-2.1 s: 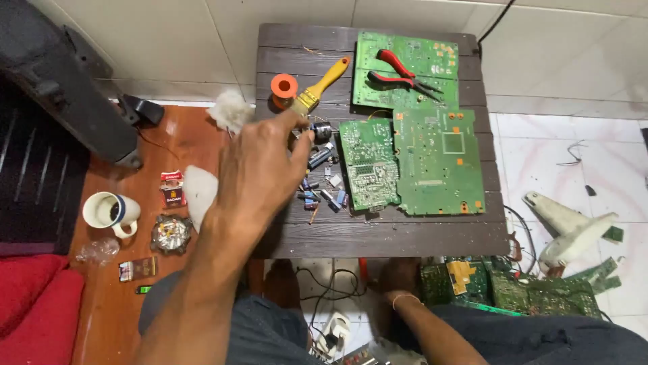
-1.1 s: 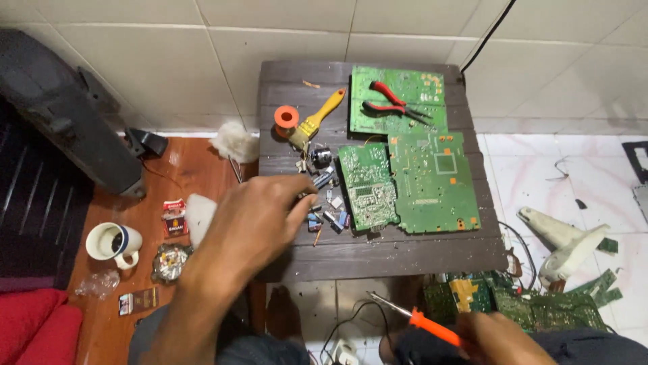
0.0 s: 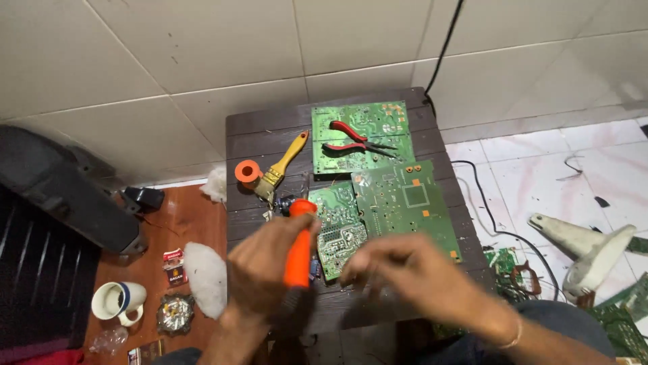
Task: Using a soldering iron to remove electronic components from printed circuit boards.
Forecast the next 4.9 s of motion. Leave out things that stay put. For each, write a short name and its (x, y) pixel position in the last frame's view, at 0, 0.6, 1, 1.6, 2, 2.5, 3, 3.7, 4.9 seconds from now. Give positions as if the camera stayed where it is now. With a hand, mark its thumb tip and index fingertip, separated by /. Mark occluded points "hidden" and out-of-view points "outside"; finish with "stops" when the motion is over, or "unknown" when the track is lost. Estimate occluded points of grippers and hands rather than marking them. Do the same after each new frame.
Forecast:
orange soldering iron: (300, 243) (241, 199) (246, 188) (258, 190) (259, 190) (231, 195) (248, 198) (238, 200) (252, 211)
large green circuit board with orange pads: (407, 211) (401, 219) (447, 215) (448, 219) (422, 229) (417, 226) (393, 225) stops
small green and amber circuit board with wires: (338, 225) (338, 225) (338, 225) (338, 225) (338, 225) (338, 225) (338, 225) (342, 223) (334, 238)
left hand: (312, 226)/(306, 216) (221, 176)/(241, 197) (228, 175)/(243, 172) (241, 170)/(267, 177) (241, 168)/(267, 177) (247, 165)/(246, 181) (252, 169)/(262, 188) (231, 169)/(248, 187) (231, 176)/(280, 211)
right hand: (355, 265)/(344, 279) (409, 203)/(427, 197) (462, 200)/(459, 186) (468, 184)/(460, 191) (440, 191)/(438, 201) (424, 183)/(437, 179) (362, 229)/(366, 211) (379, 261)/(347, 237) (374, 274)/(358, 244)

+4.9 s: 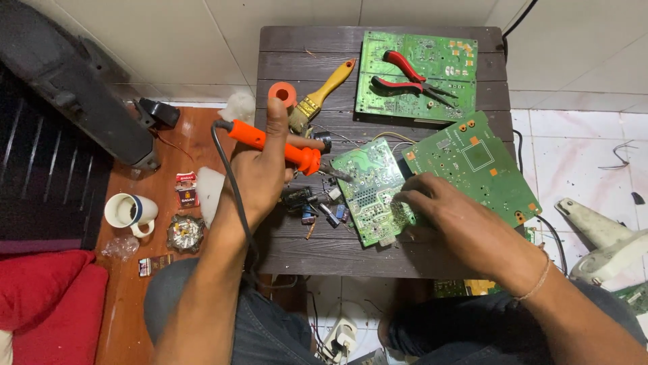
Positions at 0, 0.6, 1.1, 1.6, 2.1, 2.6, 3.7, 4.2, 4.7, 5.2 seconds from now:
orange soldering iron: (290, 152) (260, 122) (263, 118) (264, 111) (278, 110) (278, 108) (282, 109) (284, 111) (287, 111) (289, 109)
small green and amber circuit board with wires: (373, 192) (381, 186) (381, 186) (381, 186) (377, 196) (408, 153) (425, 147) (423, 147) (421, 147) (418, 144)
long black cylindrical capacitor: (299, 196) (299, 196) (294, 200) (344, 189) (407, 196) (479, 205) (510, 174) (509, 172) (508, 172) (507, 178)
left hand: (270, 106)/(318, 155) (186, 99)/(276, 100) (191, 98)/(286, 95) (199, 99)/(276, 84) (220, 92)/(292, 81) (223, 89)/(291, 79) (226, 90)/(298, 79) (227, 90)/(301, 81) (230, 91)/(305, 81) (233, 96)/(301, 79)
right hand: (414, 234)/(400, 200) (326, 232)/(327, 198) (311, 209)/(302, 180) (348, 197)/(339, 182) (430, 230)/(393, 193) (447, 174)/(448, 175) (473, 157)/(467, 156) (472, 157)/(468, 157) (471, 155)/(464, 159) (465, 159)/(457, 161)

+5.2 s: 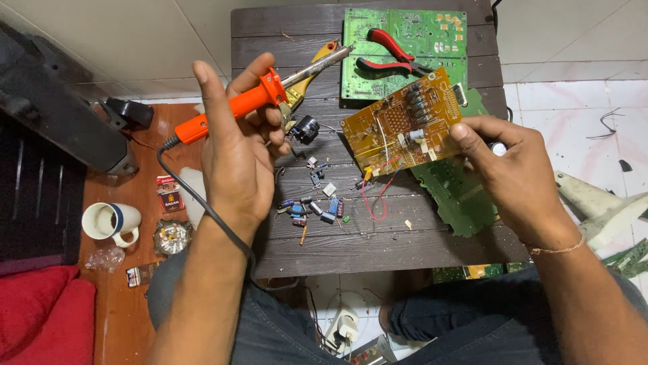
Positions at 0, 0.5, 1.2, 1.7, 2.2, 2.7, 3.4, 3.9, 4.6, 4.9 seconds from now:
orange soldering iron: (262, 93) (279, 102) (284, 105) (293, 110) (294, 110) (293, 110) stops
small green and amber circuit board with wires: (403, 123) (412, 133) (409, 142) stops
long black cylindrical capacitor: (497, 149) (498, 153) (487, 124) (440, 128) (422, 139) (422, 134) (419, 139) (394, 149) (418, 131) (427, 134)
left hand: (194, 81)/(272, 60) (218, 80)/(296, 73) (225, 80)/(304, 77) (238, 81)/(312, 83) (242, 83)/(316, 83) (236, 83)/(314, 80) (234, 88)/(311, 80) stops
right hand: (453, 133)/(445, 136) (460, 147)/(457, 156) (469, 141)/(459, 113) (435, 146)/(435, 104) (421, 146)/(425, 121) (420, 139)/(429, 122) (421, 140)/(431, 127) (419, 153)/(417, 145) (420, 137)/(418, 112) (434, 144)/(427, 116)

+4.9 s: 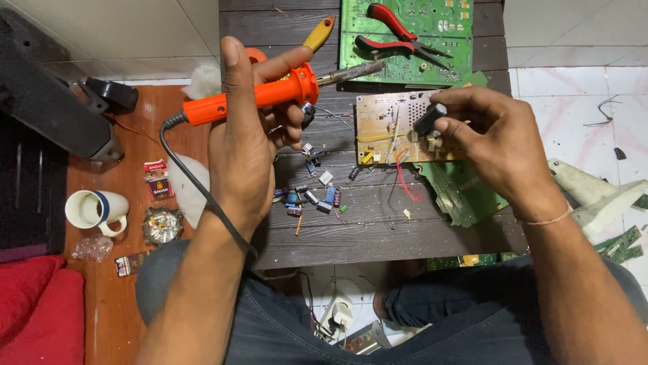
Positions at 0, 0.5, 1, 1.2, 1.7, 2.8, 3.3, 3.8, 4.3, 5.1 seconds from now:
orange soldering iron: (285, 89) (285, 89) (288, 89) (288, 89) (290, 90) (294, 90) (294, 92) (312, 92) (386, 114) (381, 102)
long black cylindrical capacitor: (429, 119) (421, 125) (421, 127) (420, 127) (420, 129) (411, 139) (406, 140) (402, 144) (409, 137) (410, 131)
left hand: (223, 62)/(309, 57) (223, 62)/(310, 58) (227, 60)/(311, 58) (228, 64)/(311, 59) (232, 63)/(313, 58) (236, 60)/(315, 60) (237, 62)/(314, 61) (266, 66)/(320, 57) (420, 166)/(413, 122) (403, 133)/(401, 112)
right hand: (436, 129)/(430, 99) (430, 137)/(426, 111) (421, 136)/(436, 125) (420, 135)/(436, 125) (420, 139)/(434, 127) (414, 142)/(427, 134) (409, 147)/(417, 135) (410, 154)/(411, 141) (420, 144)/(415, 124) (438, 154)/(437, 109)

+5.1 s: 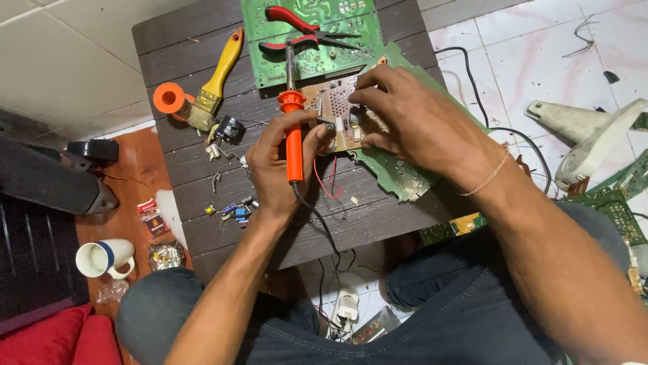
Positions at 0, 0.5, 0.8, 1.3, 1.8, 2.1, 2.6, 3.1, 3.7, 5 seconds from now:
orange soldering iron: (292, 112) (301, 116) (301, 118) (301, 118) (296, 117) (295, 115) (298, 115) (308, 117) (307, 111) (315, 112)
left hand: (324, 132)/(313, 115) (329, 140)/(320, 123) (327, 144)/(319, 126) (328, 144)/(319, 125) (326, 141)/(317, 121) (323, 138)/(314, 118) (327, 139)/(318, 120) (329, 144)/(329, 124) (328, 141)/(328, 118) (332, 142)/(336, 120)
right hand: (370, 141)/(353, 100) (367, 149)/(351, 91) (362, 145)/(355, 110) (352, 144)/(345, 134) (356, 144)/(342, 133) (360, 145)/(338, 133) (351, 145)/(344, 134) (359, 146)/(352, 128) (360, 142)/(354, 127) (360, 142)/(350, 117)

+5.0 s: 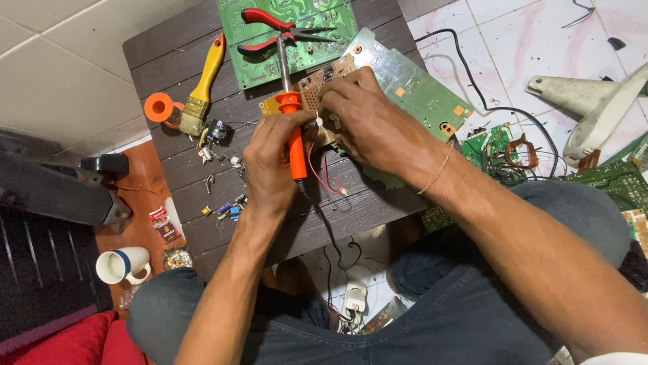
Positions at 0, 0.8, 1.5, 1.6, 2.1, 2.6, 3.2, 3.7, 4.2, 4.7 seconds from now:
orange soldering iron: (290, 107) (277, 107) (277, 110) (274, 109) (251, 105) (244, 102) (258, 104) (268, 105) (263, 103) (273, 104)
small green and amber circuit board with wires: (318, 102) (315, 108) (313, 106) (313, 105) (310, 103) (306, 99) (303, 98) (301, 103) (303, 102) (310, 102)
long black cylindrical capacitor: hidden (302, 125) (306, 122) (304, 120) (291, 116) (284, 113) (287, 116) (288, 120) (293, 117) (297, 120)
left hand: (312, 136)/(311, 113) (308, 142)/(297, 104) (309, 138)/(296, 107) (308, 137)/(293, 106) (287, 127)/(270, 97) (283, 122)/(263, 99) (292, 127)/(280, 106) (302, 130)/(290, 108) (296, 129)/(284, 104) (304, 133)/(295, 109)
right hand: (339, 133)/(325, 109) (342, 146)/(312, 85) (335, 149)/(308, 94) (335, 147)/(308, 97) (331, 125)/(318, 109) (331, 115)/(312, 117) (324, 129)/(309, 115) (321, 133)/(299, 81) (326, 136)/(307, 62) (332, 108)/(341, 43)

